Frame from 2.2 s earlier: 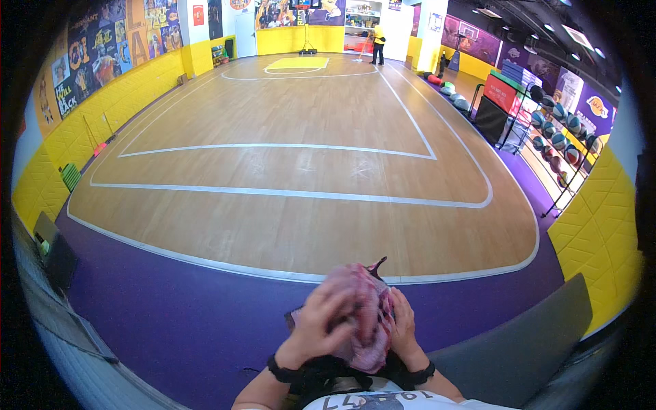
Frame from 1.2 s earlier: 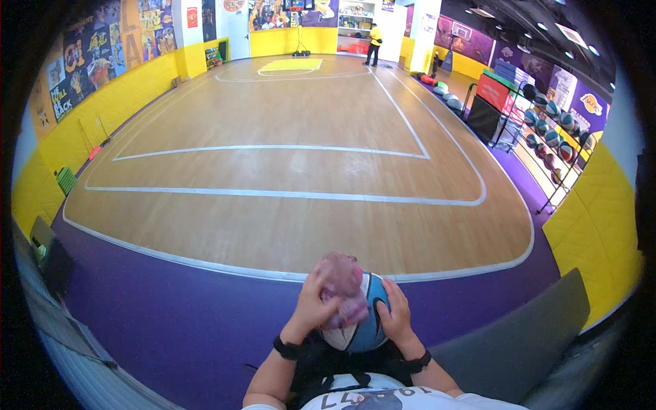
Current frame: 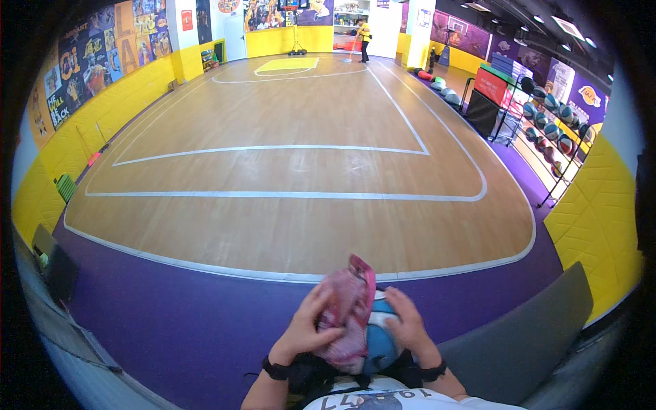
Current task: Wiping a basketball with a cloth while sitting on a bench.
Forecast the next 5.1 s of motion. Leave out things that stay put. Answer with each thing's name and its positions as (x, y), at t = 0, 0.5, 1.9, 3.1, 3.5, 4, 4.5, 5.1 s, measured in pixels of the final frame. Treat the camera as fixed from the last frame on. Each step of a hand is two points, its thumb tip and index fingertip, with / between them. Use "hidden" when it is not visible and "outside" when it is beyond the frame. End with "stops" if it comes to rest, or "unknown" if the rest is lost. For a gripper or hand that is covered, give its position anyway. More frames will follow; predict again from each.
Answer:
pink plaid cloth: (347, 313) (344, 314) (330, 301) (330, 301) (309, 302) (416, 306) (412, 319) (382, 314)
left hand: (340, 327)/(333, 287) (325, 320)/(326, 291) (338, 322)/(329, 295) (337, 332)/(334, 301) (307, 309)/(306, 290) (387, 371)/(401, 341) (374, 340)/(371, 308) (378, 338)/(369, 302)
right hand: (384, 320)/(386, 294) (380, 320)/(381, 295) (380, 312)/(380, 291) (381, 309)/(380, 291) (378, 307)/(377, 290) (432, 322)/(418, 285) (416, 367)/(416, 318) (390, 346)/(393, 314)

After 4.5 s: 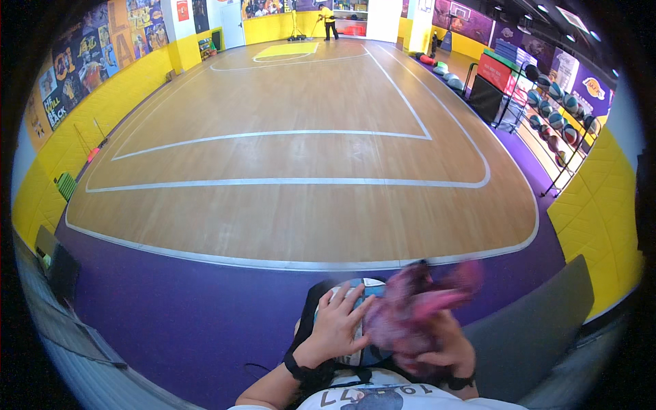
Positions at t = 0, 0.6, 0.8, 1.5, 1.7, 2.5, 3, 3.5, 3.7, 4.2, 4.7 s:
pink plaid cloth: (413, 311) (383, 304) (381, 306) (381, 301) (406, 284) (401, 287) (386, 299) (407, 288) (404, 294) (395, 296) (377, 310)
left hand: (375, 331)/(372, 298) (378, 329)/(370, 292) (379, 328)/(374, 293) (377, 327)/(371, 291) (380, 324)/(372, 288) (377, 322)/(369, 288) (375, 323)/(369, 289) (351, 317)/(343, 281) (347, 325)/(336, 287) (373, 321)/(365, 286) (370, 325)/(364, 293)
right hand: (416, 360)/(417, 310) (390, 338)/(394, 304) (395, 318)/(396, 294) (397, 318)/(395, 295) (410, 298)/(412, 276) (405, 304)/(408, 280) (398, 317)/(400, 292) (409, 299)/(413, 281) (407, 305)/(407, 286) (401, 312)/(402, 286) (389, 330)/(390, 301)

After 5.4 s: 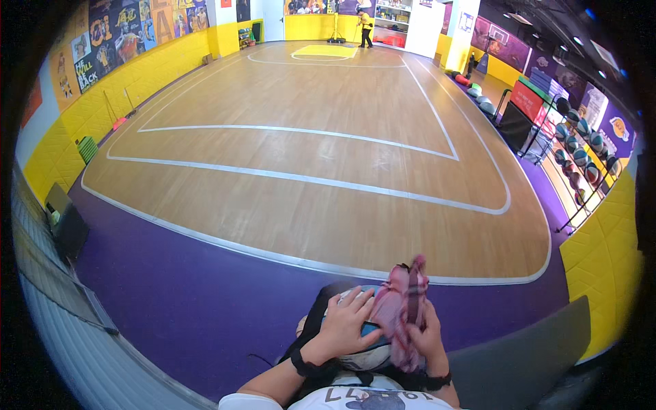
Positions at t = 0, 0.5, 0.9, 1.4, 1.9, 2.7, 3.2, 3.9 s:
pink plaid cloth: (402, 312) (389, 317) (395, 318) (384, 315) (395, 316) (429, 311) (405, 310) (414, 306)
right hand: (406, 327)/(410, 302) (391, 341)/(398, 315) (399, 332)/(404, 310) (392, 341)/(397, 315) (400, 334)/(405, 308) (432, 331)/(433, 308) (405, 329)/(414, 305) (411, 321)/(418, 298)

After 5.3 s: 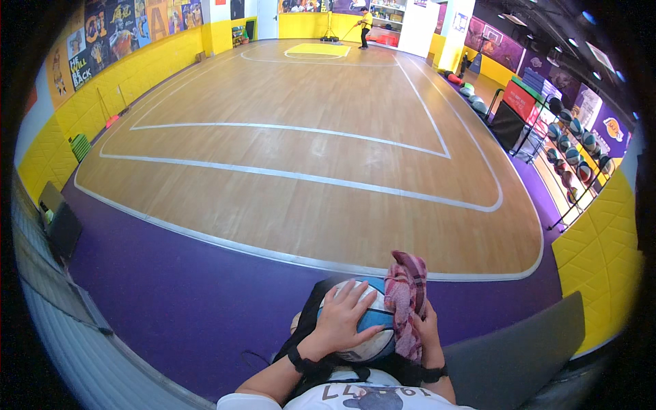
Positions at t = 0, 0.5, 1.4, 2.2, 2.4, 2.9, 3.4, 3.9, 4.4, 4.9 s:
pink plaid cloth: (407, 302) (392, 314) (374, 314) (369, 316) (401, 302) (403, 310) (383, 313) (369, 312) (383, 311) (405, 303)
right hand: (402, 316)/(411, 294) (396, 327)/(405, 304) (389, 329)/(396, 304) (385, 334)/(388, 310) (402, 318)/(406, 296) (401, 322)/(407, 301) (389, 335)/(393, 310) (385, 335)/(387, 312) (395, 325)/(399, 303) (409, 309)/(412, 292)

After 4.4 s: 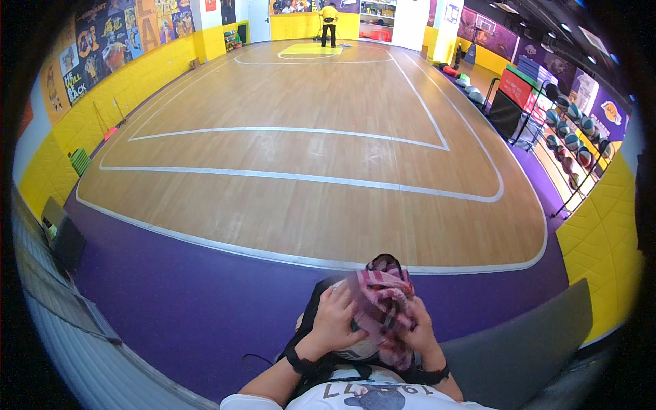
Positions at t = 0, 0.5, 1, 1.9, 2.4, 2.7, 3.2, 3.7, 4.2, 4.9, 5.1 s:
pink plaid cloth: (384, 307) (407, 299) (378, 307) (401, 301) (394, 308) (404, 298) (386, 306) (402, 299) (396, 302) (405, 299) (408, 302)
left hand: (371, 325)/(367, 291) (377, 323)/(373, 287) (374, 321)/(376, 290) (376, 326)/(372, 291) (372, 326)/(369, 292) (377, 324)/(373, 290) (372, 325)/(370, 291) (374, 320)/(370, 288) (371, 323)/(367, 290) (371, 324)/(370, 290) (351, 315)/(341, 280)
right hand: (397, 321)/(401, 299) (412, 305)/(415, 288) (390, 326)/(397, 297) (404, 315)/(409, 293) (397, 322)/(400, 303) (406, 309)/(409, 292) (394, 324)/(399, 303) (406, 312)/(414, 290) (395, 320)/(402, 296) (409, 307)/(412, 291) (411, 303)/(415, 290)

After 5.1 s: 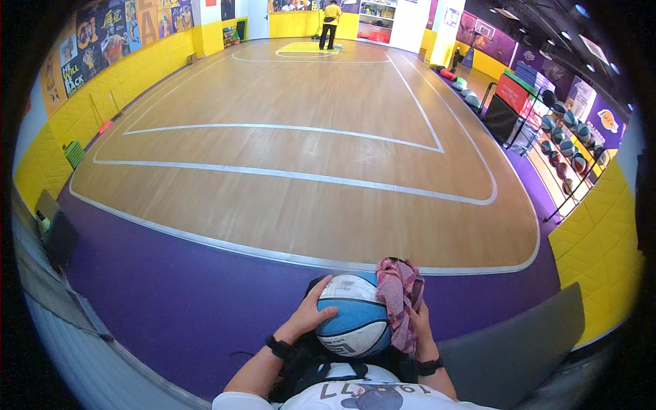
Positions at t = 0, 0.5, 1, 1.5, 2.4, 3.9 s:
pink plaid cloth: (400, 301) (384, 301) (393, 301) (403, 302) (401, 289) (378, 292)
left hand: (343, 313)/(333, 278) (370, 331)/(360, 287) (370, 332)/(362, 287) (376, 333)/(368, 289) (356, 327)/(344, 277) (362, 324)/(356, 273)
right hand: (403, 303)/(407, 290) (393, 311)/(397, 291) (398, 318)/(400, 297) (404, 306)/(407, 292) (405, 301)/(407, 288) (390, 297)/(387, 278)

